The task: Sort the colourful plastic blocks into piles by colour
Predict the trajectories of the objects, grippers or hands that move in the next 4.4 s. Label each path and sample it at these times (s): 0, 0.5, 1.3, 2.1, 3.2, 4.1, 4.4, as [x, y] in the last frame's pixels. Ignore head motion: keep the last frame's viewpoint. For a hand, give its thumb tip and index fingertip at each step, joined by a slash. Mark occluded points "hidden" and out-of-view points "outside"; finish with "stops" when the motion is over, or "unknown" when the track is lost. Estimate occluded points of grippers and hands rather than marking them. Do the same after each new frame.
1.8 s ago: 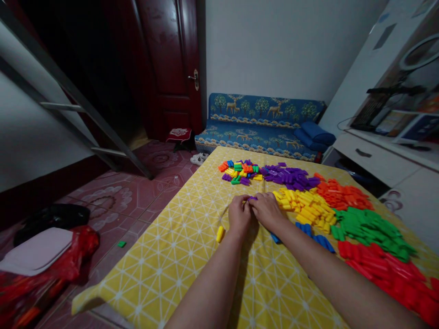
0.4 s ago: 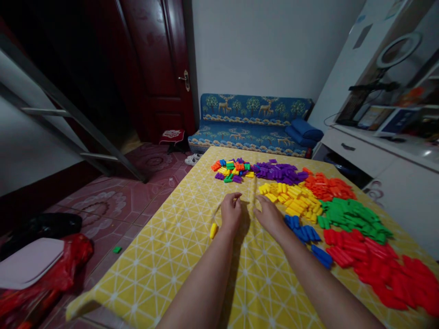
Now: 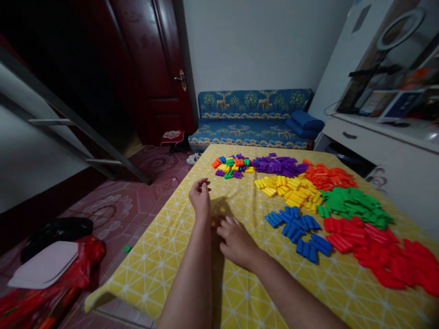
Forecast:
small yellow block: [215, 222] [257, 221] hidden hidden hidden hidden hidden
pile of mixed-colour blocks: [233, 166] [233, 166] [233, 166] [233, 165] [235, 169] [231, 178] [228, 185]
left hand: [206, 183]/[209, 179] [229, 195]/[232, 191] [230, 196]/[234, 192] [242, 175]/[244, 164] [243, 172]/[240, 169] [232, 163]/[229, 157] [230, 166]/[232, 164]
right hand: [222, 240]/[214, 236] [257, 213]/[253, 215] [245, 203]/[242, 198] [245, 202]/[241, 200] [246, 200]/[241, 201] [231, 162]/[233, 155] [228, 171]/[227, 168]

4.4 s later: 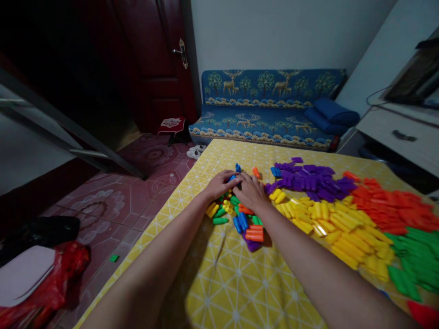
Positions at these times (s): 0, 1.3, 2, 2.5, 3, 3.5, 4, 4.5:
pile of mixed-colour blocks: [237, 208] [223, 242] stops
blue plastic block: [241, 222] [241, 222] [241, 222] [241, 222] [231, 247] [290, 258] [331, 263] hidden
left hand: [241, 179]/[242, 174] outside/[319, 327] outside/[310, 322] [275, 321]/[286, 314] [234, 276]/[237, 254] [303, 292]/[306, 301] [271, 278]/[279, 260] [266, 267]/[271, 252]
right hand: [236, 184]/[236, 178] [237, 177]/[239, 163] [284, 252]/[263, 238] [289, 280]/[271, 269] [287, 283]/[269, 276] [309, 294]/[298, 272] [341, 272]/[334, 271] [269, 256]/[258, 236]

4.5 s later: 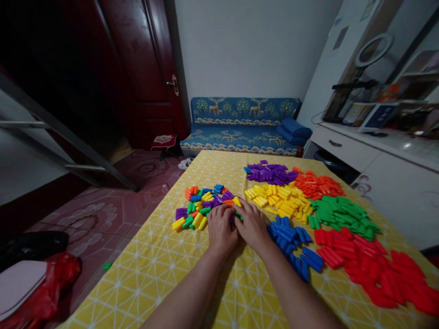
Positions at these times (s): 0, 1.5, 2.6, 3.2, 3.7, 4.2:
green plastic block: [238, 216] [238, 215] [243, 212] [300, 199] [340, 204] hidden
left hand: [235, 222]/[237, 212] [224, 225]/[228, 211] [234, 218]/[233, 205] [237, 219]/[239, 218] [234, 218]/[237, 216] [229, 217]/[230, 212]
right hand: [237, 217]/[231, 206] [240, 224]/[233, 206] [248, 211]/[242, 209] [305, 199]/[306, 195] [332, 204]/[331, 198] [236, 214]/[228, 197]

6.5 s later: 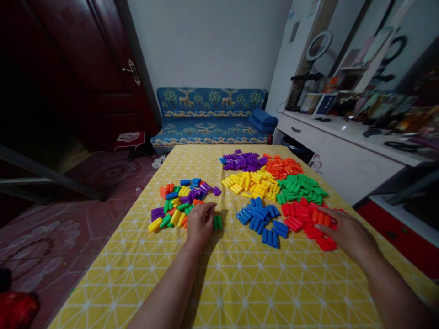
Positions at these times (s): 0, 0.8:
orange plastic block: [322, 218] [277, 159]
right hand: [320, 220]/[318, 209] [273, 163]/[277, 153]

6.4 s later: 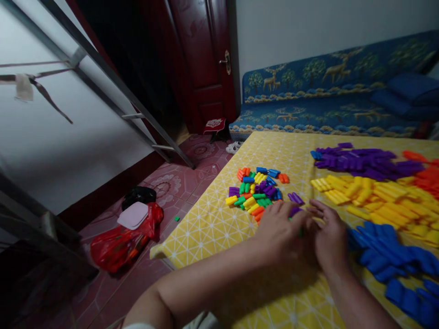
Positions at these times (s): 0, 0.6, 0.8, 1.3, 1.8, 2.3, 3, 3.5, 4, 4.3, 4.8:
purple plastic block: [295, 209] [301, 214] [305, 213] [321, 196] [354, 164] hidden hidden hidden hidden hidden hidden
purple plastic block: hidden hidden hidden hidden [288, 206] [294, 208] [297, 205] [302, 204] [360, 157] hidden hidden
left hand: [311, 241]/[307, 215] [287, 200]/[289, 197] [293, 204]/[298, 202] [294, 207]/[295, 208] [292, 208]/[294, 202] [291, 199]/[294, 199] [287, 200]/[294, 201] [288, 198]/[293, 198] [287, 198]/[293, 200] [287, 198]/[293, 200] [274, 191]/[273, 176]

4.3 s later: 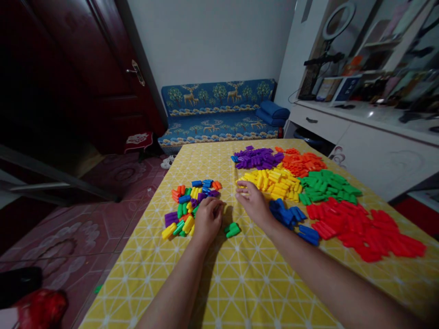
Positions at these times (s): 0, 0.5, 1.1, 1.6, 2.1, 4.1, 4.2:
purple plastic block: hidden [219, 220] [222, 226] [235, 217] [234, 213] [259, 154] hidden
purple plastic block: hidden hidden hidden [224, 209] [228, 219] [229, 208] [226, 207]
left hand: [221, 206]/[226, 205] [209, 203]/[206, 189] [209, 209]/[217, 204] [222, 206]/[227, 203] [241, 216]/[239, 202] [230, 214]/[232, 203] [228, 213]/[231, 204]
right hand: [237, 194]/[236, 183] [227, 227]/[224, 210] [226, 232]/[218, 215] [242, 210]/[235, 207] [242, 210]/[238, 206] [253, 156]/[257, 149] [247, 167]/[249, 159]

